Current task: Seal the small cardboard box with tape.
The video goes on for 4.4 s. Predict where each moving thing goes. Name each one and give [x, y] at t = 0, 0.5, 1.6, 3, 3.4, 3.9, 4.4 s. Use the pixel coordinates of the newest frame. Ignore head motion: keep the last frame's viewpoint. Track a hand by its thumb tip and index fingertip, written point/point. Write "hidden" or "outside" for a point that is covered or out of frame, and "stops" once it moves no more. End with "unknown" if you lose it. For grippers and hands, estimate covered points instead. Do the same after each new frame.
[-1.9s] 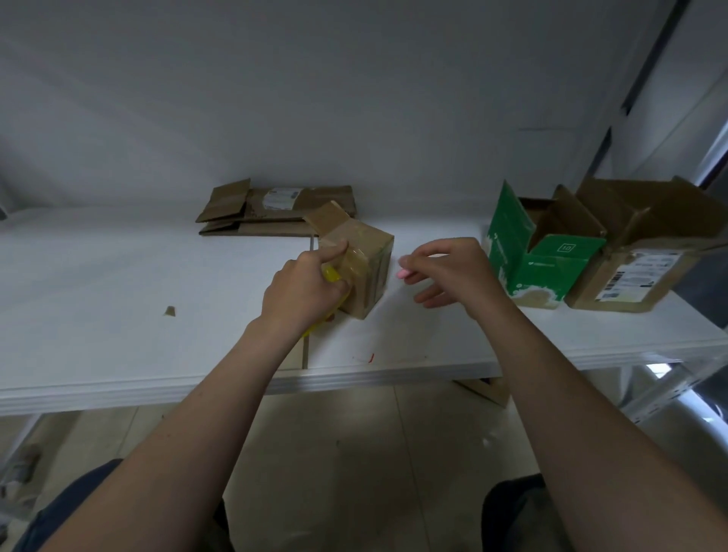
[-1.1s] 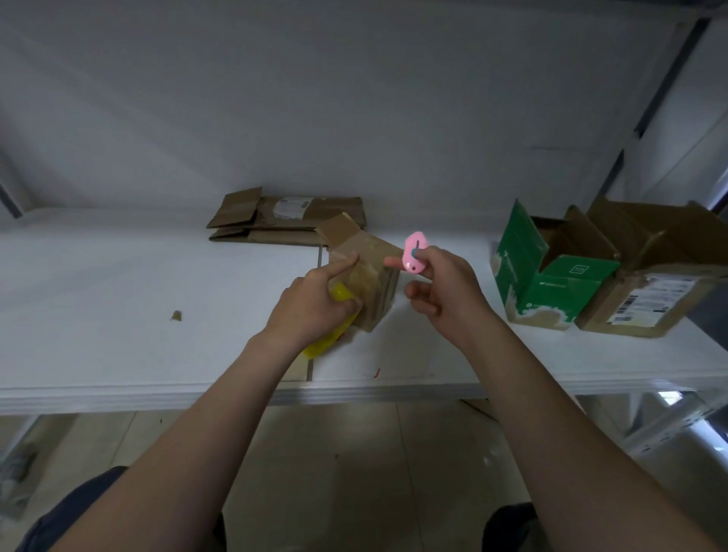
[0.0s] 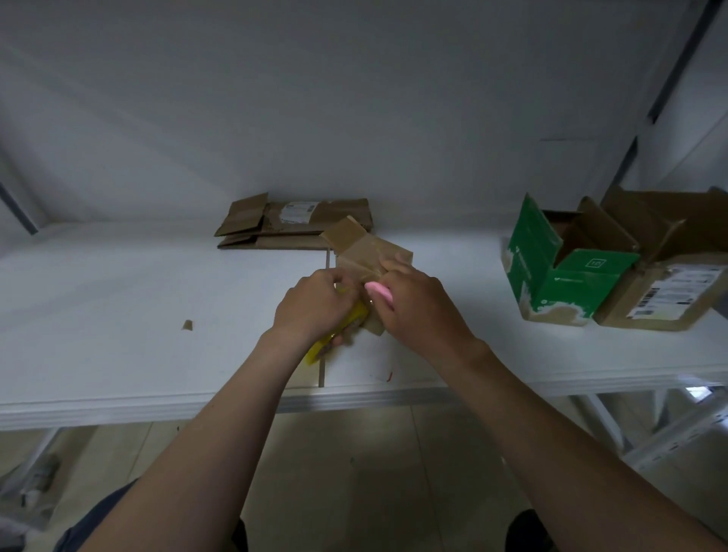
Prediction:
small brown cardboard box: [371, 261] [370, 258] [374, 278] [348, 255] [363, 273] [401, 261] [471, 245]
yellow tape roll: [338, 331] [337, 336] [317, 333] [316, 299] [316, 286] [350, 273] [435, 283]
pink mini box cutter: [379, 293] [370, 292] [421, 341] [429, 344] stops
left hand: [359, 276]/[355, 283] [350, 278]/[351, 292] [325, 287]/[334, 293] [339, 263]/[301, 256] [370, 282]/[313, 261] [385, 285]/[363, 249] [465, 246]/[441, 231]
right hand: [375, 286]/[384, 291] [367, 284]/[376, 277] [427, 337]/[439, 326] [378, 281]/[389, 266] [363, 300]/[386, 257] [452, 268]/[439, 272] [531, 248]/[532, 212]

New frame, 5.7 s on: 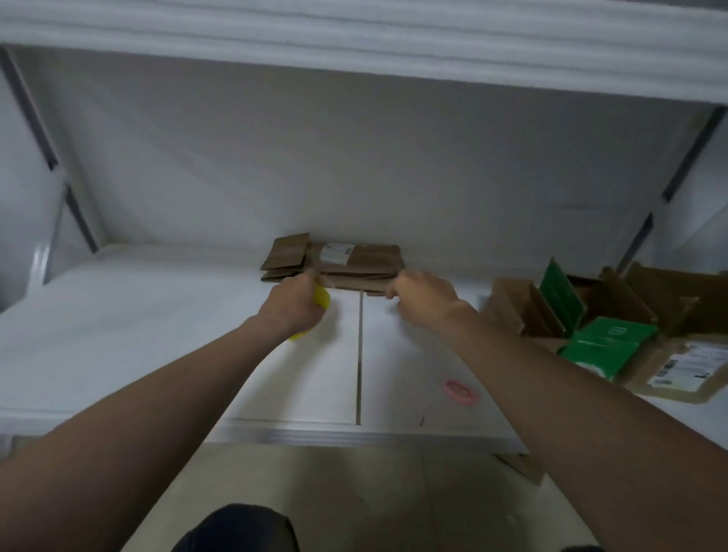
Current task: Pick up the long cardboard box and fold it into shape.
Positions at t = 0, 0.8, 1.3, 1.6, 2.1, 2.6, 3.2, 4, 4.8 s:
yellow tape roll: [315, 307] [296, 280] [290, 282] [312, 292] [310, 356] [283, 368] [270, 370] [294, 361] [309, 377]
long brown cardboard box: [336, 256] [334, 255] [338, 242] [349, 241] [355, 369] [338, 377] [344, 358] [363, 361] [365, 355]
left hand: [318, 303]/[320, 281] [308, 276]/[302, 263] [316, 288]/[313, 271] [319, 271]/[310, 259] [361, 289]/[330, 306] [329, 316]/[280, 311] [308, 348]/[279, 309] [330, 326]/[306, 308] [357, 325]/[327, 343]
right hand: [406, 300]/[388, 293] [359, 295]/[359, 283] [361, 265]/[367, 254] [381, 222]/[386, 224] [356, 325]/[361, 340] [328, 338]/[339, 326] [379, 335]/[381, 305] [358, 390]/[363, 372] [318, 403]/[343, 385]

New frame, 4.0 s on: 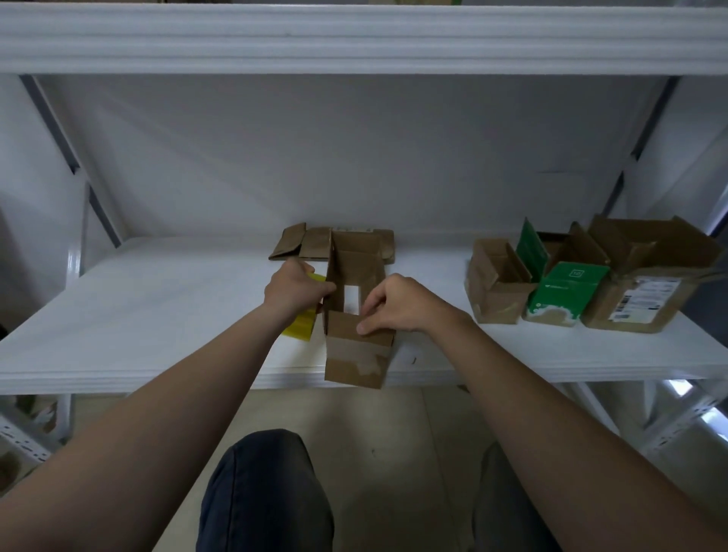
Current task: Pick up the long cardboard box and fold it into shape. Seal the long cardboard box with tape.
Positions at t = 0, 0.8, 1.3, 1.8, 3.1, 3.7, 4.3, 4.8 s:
yellow tape roll: [304, 315] [317, 323] [297, 324] [237, 311] [249, 311] [347, 272] [346, 276] [363, 285]
long brown cardboard box: [358, 307] [359, 301] [363, 301] [318, 298] [349, 317] [356, 324] [346, 327] [346, 327]
left hand: [331, 284]/[309, 272] [351, 279]/[329, 297] [308, 285]/[297, 289] [233, 282]/[211, 279] [292, 292]/[249, 282] [343, 248]/[340, 242] [334, 248]/[339, 268] [337, 273]/[338, 285]
right hand: [356, 329]/[359, 317] [325, 343]/[345, 331] [337, 317]/[349, 324] [372, 296]/[362, 294] [395, 308]/[387, 297] [399, 308]/[388, 303] [341, 291]/[347, 282] [362, 293]/[374, 265]

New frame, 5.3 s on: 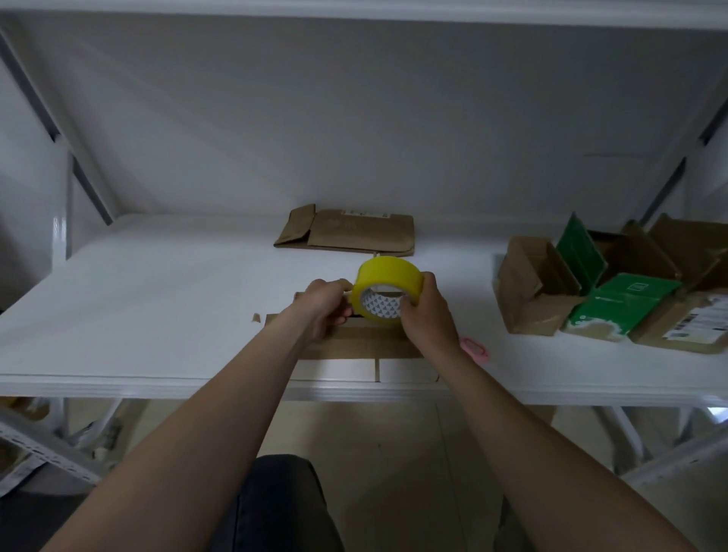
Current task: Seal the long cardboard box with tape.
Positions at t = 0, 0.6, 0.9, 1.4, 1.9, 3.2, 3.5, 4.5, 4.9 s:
yellow tape roll: [386, 290] [376, 288] [365, 291] [346, 291] [345, 292] [363, 287] [394, 289] [391, 291] [386, 289]
left hand: [350, 288]/[352, 299] [325, 279]/[324, 299] [284, 287]/[288, 304] [278, 305]/[283, 324] [285, 309]/[285, 334] [326, 349]/[323, 291] [328, 349]/[320, 295] [356, 340]/[320, 296] [367, 339]/[335, 291]
right hand: [408, 297]/[415, 281] [400, 293]/[401, 266] [382, 290]/[392, 275] [369, 291]/[374, 261] [367, 290]/[372, 263] [386, 281]/[382, 256] [415, 286]/[418, 270] [413, 287]/[414, 268] [409, 285]/[410, 262]

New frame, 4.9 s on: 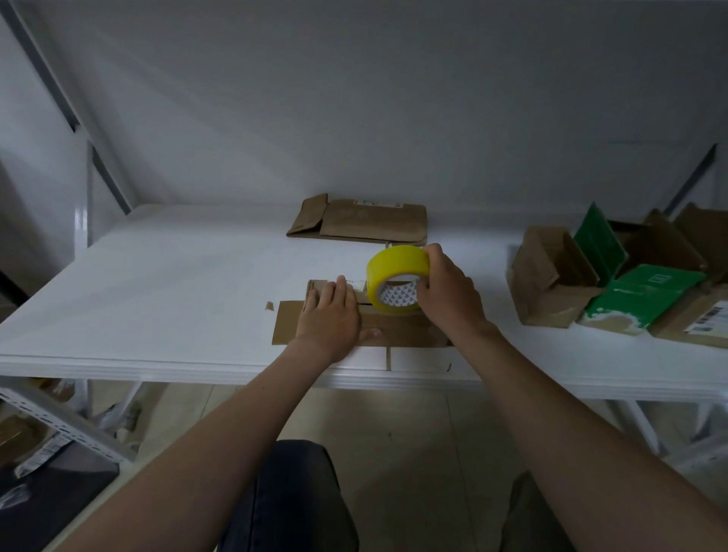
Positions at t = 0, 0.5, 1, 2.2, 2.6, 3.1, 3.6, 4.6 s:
yellow tape roll: [398, 279] [401, 277] [437, 278] [464, 299] [450, 306] [445, 304] [446, 302] [424, 430]
long brown cardboard box: [373, 318] [378, 317] [381, 314] [363, 313] [358, 312] [355, 313] [350, 313] [396, 337]
left hand: [378, 328]/[347, 281] [379, 327]/[354, 276] [377, 333]/[359, 273] [367, 336]/[359, 279] [363, 339]/[355, 281] [376, 329]/[318, 285] [431, 323]/[413, 293] [380, 389]/[395, 361]
right hand: [421, 275]/[422, 252] [427, 275]/[428, 244] [456, 283]/[462, 267] [482, 302]/[482, 267] [472, 307]/[464, 272] [465, 307]/[456, 272] [472, 302]/[459, 273] [409, 428]/[435, 445]

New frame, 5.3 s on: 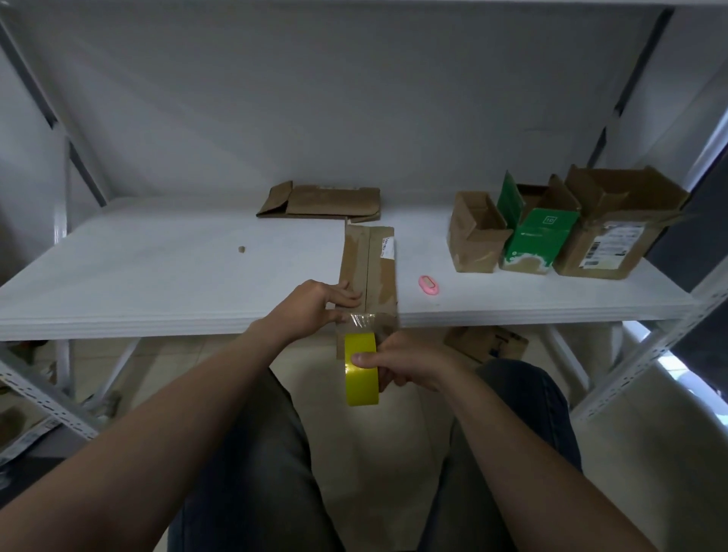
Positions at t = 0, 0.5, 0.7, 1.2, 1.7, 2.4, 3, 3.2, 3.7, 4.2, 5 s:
yellow tape roll: [361, 368] [367, 357] [369, 357] [363, 345] [367, 346] [363, 355] [367, 349] [368, 350] [370, 351] [370, 353] [359, 360]
pink mini box cutter: [428, 285] [428, 285] [428, 285] [428, 285] [428, 285] [428, 285] [419, 289] [425, 285] [416, 278] [373, 291] [357, 314]
long brown cardboard box: [369, 277] [365, 273] [365, 275] [365, 263] stops
left hand: [343, 320]/[356, 298] [359, 320]/[356, 298] [367, 318]/[365, 287] [362, 307]/[361, 278] [367, 302]/[352, 314] [368, 309]/[370, 320] [369, 310]/[375, 320] [369, 313]/[374, 323] [373, 315]/[377, 325] [369, 316]/[377, 325] [363, 316]/[358, 329]
right hand: [352, 355]/[368, 372] [357, 337]/[367, 342] [362, 344]/[373, 353] [363, 303]/[362, 278] [362, 300]/[356, 272] [356, 305]/[357, 274] [422, 292]/[423, 298] [421, 296]/[430, 299] [415, 276]/[408, 271] [365, 293]/[365, 291] [361, 307]/[368, 306]

